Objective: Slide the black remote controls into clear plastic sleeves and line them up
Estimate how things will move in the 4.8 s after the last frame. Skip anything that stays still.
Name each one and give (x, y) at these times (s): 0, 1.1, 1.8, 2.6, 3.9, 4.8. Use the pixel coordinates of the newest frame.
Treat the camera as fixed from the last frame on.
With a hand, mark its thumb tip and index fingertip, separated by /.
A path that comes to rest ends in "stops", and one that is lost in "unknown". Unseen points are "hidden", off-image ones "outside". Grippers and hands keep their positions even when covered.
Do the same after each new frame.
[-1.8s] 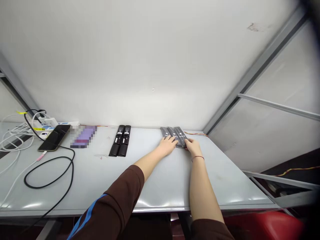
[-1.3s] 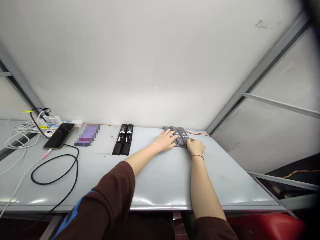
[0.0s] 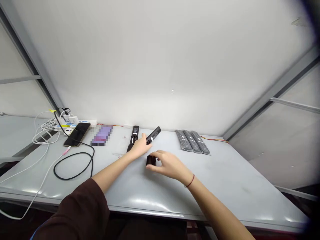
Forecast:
black remote control: (151, 137) (147, 138) (143, 140) (145, 138) (144, 154) (143, 150)
black battery cover: (151, 161) (145, 148) hidden hidden hidden hidden
left hand: (151, 144)/(148, 138) (144, 138)/(150, 139) (136, 132)/(133, 132) (140, 134)/(141, 129) (118, 126)/(117, 127) (125, 128)/(123, 128)
right hand: (148, 166)/(150, 160) (144, 157)/(147, 137) (155, 143)/(151, 137) (152, 150)/(153, 145) (148, 168)/(148, 160) (143, 163)/(144, 156)

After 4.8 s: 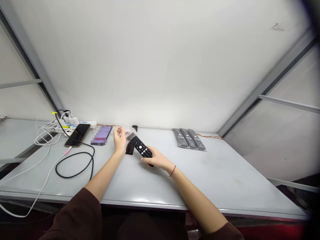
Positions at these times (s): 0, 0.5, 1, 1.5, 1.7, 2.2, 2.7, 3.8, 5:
black remote control: (142, 148) (144, 146) (144, 144) (141, 146) (141, 146) (140, 149) (136, 143) (136, 137) (139, 136)
clear plastic sleeve: (128, 134) (131, 132) (134, 133) (135, 134) (134, 132) (132, 135) (133, 138) (138, 141) (139, 136)
left hand: (124, 128)/(122, 127) (133, 132)/(122, 123) (142, 137)/(128, 130) (135, 129)/(138, 130) (136, 132)/(138, 134) (127, 131)/(139, 132) (130, 135)/(139, 136) (133, 134)/(142, 136) (137, 134)/(141, 132)
right hand: (142, 160)/(143, 154) (142, 156)/(145, 152) (144, 156)/(145, 150) (141, 158)/(142, 152) (139, 158)/(140, 152) (142, 150)/(140, 146) (139, 160)/(141, 138) (143, 150)/(141, 143) (145, 157)/(137, 156)

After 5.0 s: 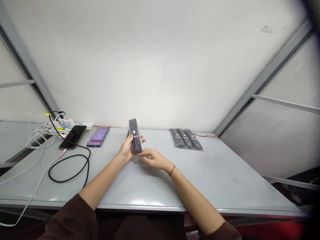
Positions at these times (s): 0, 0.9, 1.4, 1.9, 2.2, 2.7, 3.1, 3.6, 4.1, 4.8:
black remote control: (135, 136) (148, 132) (211, 132) (201, 138) stops
black remote control: (133, 133) (133, 133) (133, 133) (133, 133) (133, 133) (133, 133) (129, 136) (136, 142) (136, 137) (141, 136)
black battery cover: hidden (127, 149) (127, 149) (127, 149) (127, 149) (127, 149) (129, 152) (134, 161) (141, 160) (141, 145)
clear plastic sleeve: (135, 136) (148, 132) (211, 132) (201, 138) stops
left hand: (133, 134)/(138, 132) (148, 138)/(145, 131) (186, 148)/(190, 145) (196, 148)/(199, 145) (197, 148)/(199, 142) (129, 130)/(129, 133) (133, 136)/(131, 138) (140, 145)/(137, 141) (139, 143)/(138, 136) (139, 132)/(145, 133)
right hand: (143, 157)/(134, 156) (149, 141)/(147, 139) (210, 135)/(211, 137) (205, 140)/(204, 139) (204, 141)/(203, 140) (139, 151)/(140, 141) (127, 156)/(129, 146) (132, 168)/(134, 160) (139, 165)/(139, 158) (141, 152)/(141, 142)

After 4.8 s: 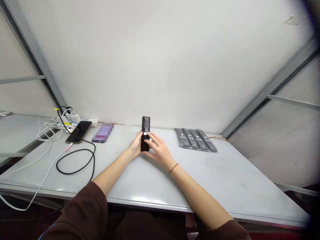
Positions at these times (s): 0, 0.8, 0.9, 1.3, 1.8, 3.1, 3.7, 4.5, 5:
black remote control: (146, 134) (142, 136) (143, 137) (152, 134) (152, 133) (154, 151) (155, 150) (152, 147) (150, 147)
clear plastic sleeve: hidden hidden hidden hidden hidden (130, 131) (133, 131) (137, 132) (140, 135)
left hand: (143, 131)/(149, 132) (145, 133)/(141, 127) (141, 130)/(140, 127) (147, 133)/(142, 130) (147, 133)/(147, 129) (131, 129)/(123, 124) (135, 129)/(129, 123) (138, 128)/(131, 122) (143, 136)/(134, 130)
right hand: (145, 151)/(145, 140) (148, 147)/(148, 136) (150, 144)/(149, 137) (164, 134)/(160, 133) (162, 137)/(162, 136) (157, 162)/(153, 153) (158, 161)/(153, 152) (151, 158)/(152, 150) (148, 146)/(151, 144)

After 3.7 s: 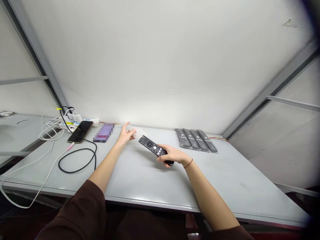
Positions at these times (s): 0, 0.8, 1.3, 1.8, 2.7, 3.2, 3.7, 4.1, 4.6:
black remote control: (156, 150) (153, 147) (151, 147) (147, 147) (137, 143) (142, 139) (142, 135) (141, 133) (144, 135)
clear plastic sleeve: (134, 131) (138, 132) (141, 135) (138, 137) (137, 143) (143, 143) (138, 138) (142, 137) (144, 135)
left hand: (136, 129)/(130, 123) (139, 128)/(132, 122) (144, 136)/(135, 130) (137, 132)/(142, 131) (131, 131)/(140, 130) unknown
right hand: (158, 161)/(154, 152) (152, 158)/(153, 150) (149, 145)/(152, 144) (147, 151)/(147, 142) (144, 156)/(140, 149) (148, 153)/(144, 143) (153, 151)/(146, 150) (146, 154)/(141, 151) (148, 153)/(144, 154)

